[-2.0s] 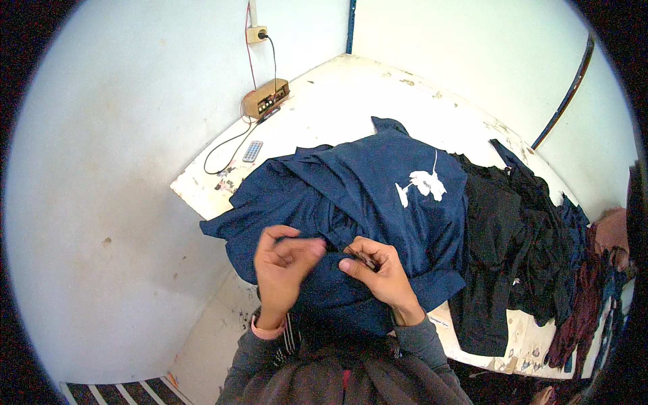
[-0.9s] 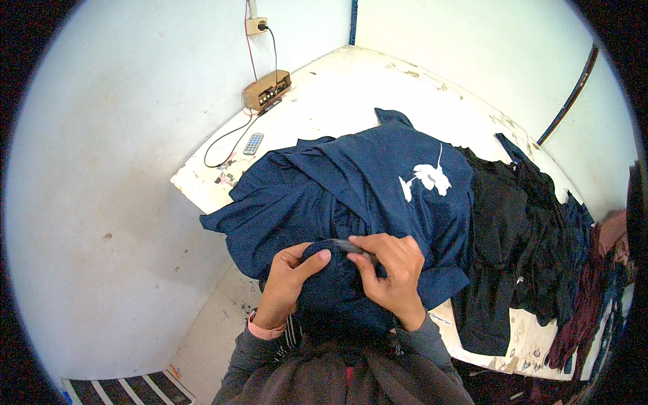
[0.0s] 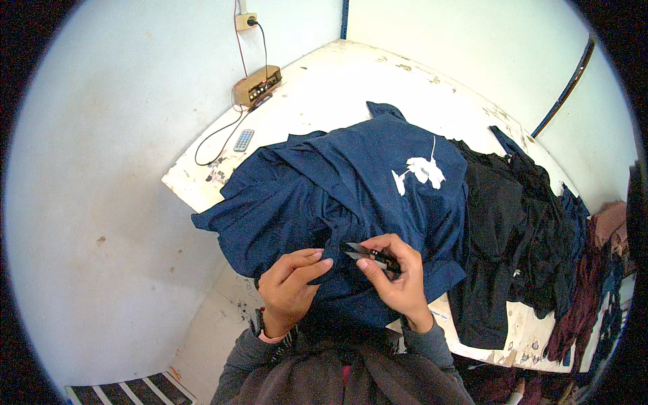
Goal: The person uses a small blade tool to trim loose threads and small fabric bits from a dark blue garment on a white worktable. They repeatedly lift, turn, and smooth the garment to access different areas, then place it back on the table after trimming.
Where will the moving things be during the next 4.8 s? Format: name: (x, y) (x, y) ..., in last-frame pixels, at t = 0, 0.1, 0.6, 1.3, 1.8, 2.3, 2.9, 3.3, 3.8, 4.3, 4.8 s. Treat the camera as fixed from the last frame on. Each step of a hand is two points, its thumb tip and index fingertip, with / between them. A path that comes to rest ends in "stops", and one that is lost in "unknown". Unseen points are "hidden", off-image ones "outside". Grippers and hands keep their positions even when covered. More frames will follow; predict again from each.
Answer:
small black thread snips: (373, 257) (368, 258) (387, 251) (398, 266) (392, 273) (388, 270) (371, 282) (388, 286) (398, 269) (406, 263) (397, 259)
left hand: (316, 271)/(327, 259) (320, 272)/(330, 260) (300, 308)/(308, 299) (314, 250)/(304, 233) (308, 244)/(306, 232) (326, 276)/(329, 274) (337, 284)/(340, 279) (339, 303)/(349, 297) (343, 306)/(349, 303) (309, 275)/(319, 260) (344, 286)/(347, 275)
right hand: (358, 258)/(364, 246) (353, 261)/(361, 248) (368, 252)/(373, 235) (380, 267)/(389, 240) (377, 273)/(386, 248) (376, 273)/(386, 256) (364, 287)/(371, 275) (364, 284)/(371, 272) (378, 267)/(376, 271) (385, 260)/(398, 247) (372, 263)/(385, 242)

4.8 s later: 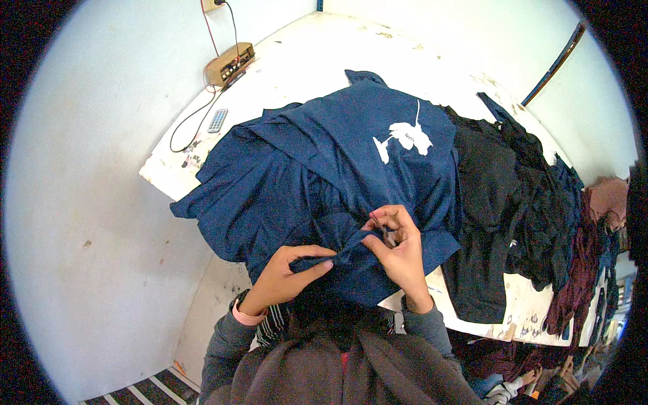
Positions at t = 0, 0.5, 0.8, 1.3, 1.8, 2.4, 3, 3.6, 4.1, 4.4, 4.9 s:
dark blue garment with white flower: (330, 190) (328, 188) (327, 189) (325, 190) (324, 187) (333, 182) (336, 186) (326, 186) (356, 179) (345, 164) (379, 169)
small black thread snips: (386, 233) (365, 248) (365, 244) (367, 240) (325, 297) (314, 294) (325, 254) hidden hidden hidden hidden
left hand: (330, 265)/(333, 253) (330, 253)/(341, 234) (316, 243)/(313, 222) (263, 269)/(275, 248) (304, 279)/(289, 266) (306, 280)/(291, 250) (120, 276)/(119, 250) (264, 231)/(253, 212) (206, 213)/(218, 219) (179, 101)/(181, 107) (199, 209)/(189, 209)
right hand: (359, 239)/(371, 215) (335, 254)/(351, 237) (336, 250)/(351, 248) (330, 241)/(341, 239) (329, 286)/(311, 264) (325, 281)/(309, 267) (318, 243)/(318, 219) (402, 76)/(399, 72) (489, 190)/(503, 172) (459, 121)/(451, 112) (583, 211)/(586, 212)

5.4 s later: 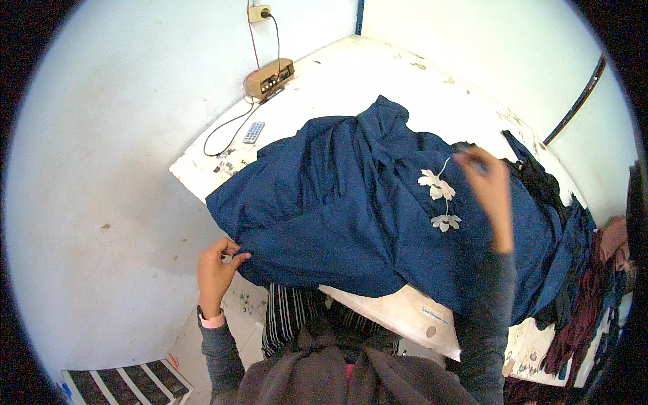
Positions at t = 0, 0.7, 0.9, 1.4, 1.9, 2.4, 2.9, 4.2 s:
dark blue garment with white flower: (380, 215) (384, 209) (390, 211) (399, 216) stops
small black thread snips: hidden (529, 214) (499, 212) (404, 208) (397, 226) (372, 241) (385, 243) (387, 246)
left hand: (246, 256)/(236, 253) (269, 284)/(263, 263) (277, 278)/(272, 261) (327, 246)/(321, 215) (347, 233)/(344, 223) (348, 243)/(348, 230) (350, 249)/(354, 237) (350, 253)/(356, 247)
right hand: (460, 159)/(463, 154) (541, 197)/(523, 204) (437, 185)/(438, 172) (378, 207)/(378, 197) (385, 228)/(397, 214) (367, 246)/(376, 234) (372, 240)/(381, 237) (376, 246)/(393, 239)

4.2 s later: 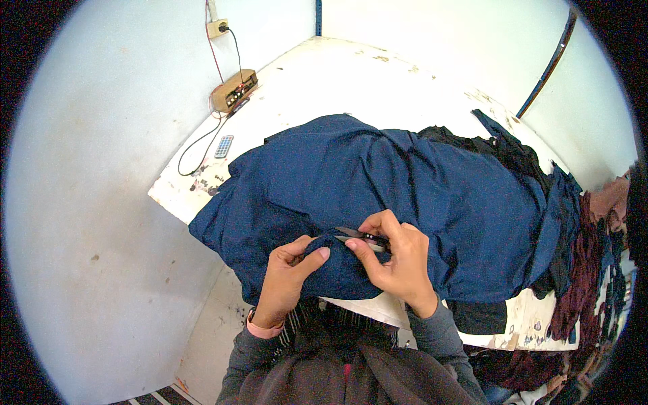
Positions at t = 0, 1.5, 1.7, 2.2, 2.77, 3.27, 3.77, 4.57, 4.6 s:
small black thread snips: (362, 239) (368, 262) (365, 259) (373, 257) (380, 261) (390, 269) (410, 245) (390, 260) (389, 261)
left hand: (327, 251)/(333, 245) (333, 273)/(337, 264) (333, 274)/(339, 264) (331, 280)/(342, 268) (330, 261)/(292, 227) (331, 271)/(326, 273) (329, 244)/(327, 235) (352, 275)/(367, 266) (352, 275)/(366, 267)
right hand: (351, 241)/(367, 231) (359, 264)/(370, 255) (355, 262)/(366, 253) (363, 257)/(372, 251) (359, 261)/(372, 241) (373, 268)/(386, 256) (394, 248)/(399, 241) (375, 260)/(386, 250) (373, 262)/(384, 251)

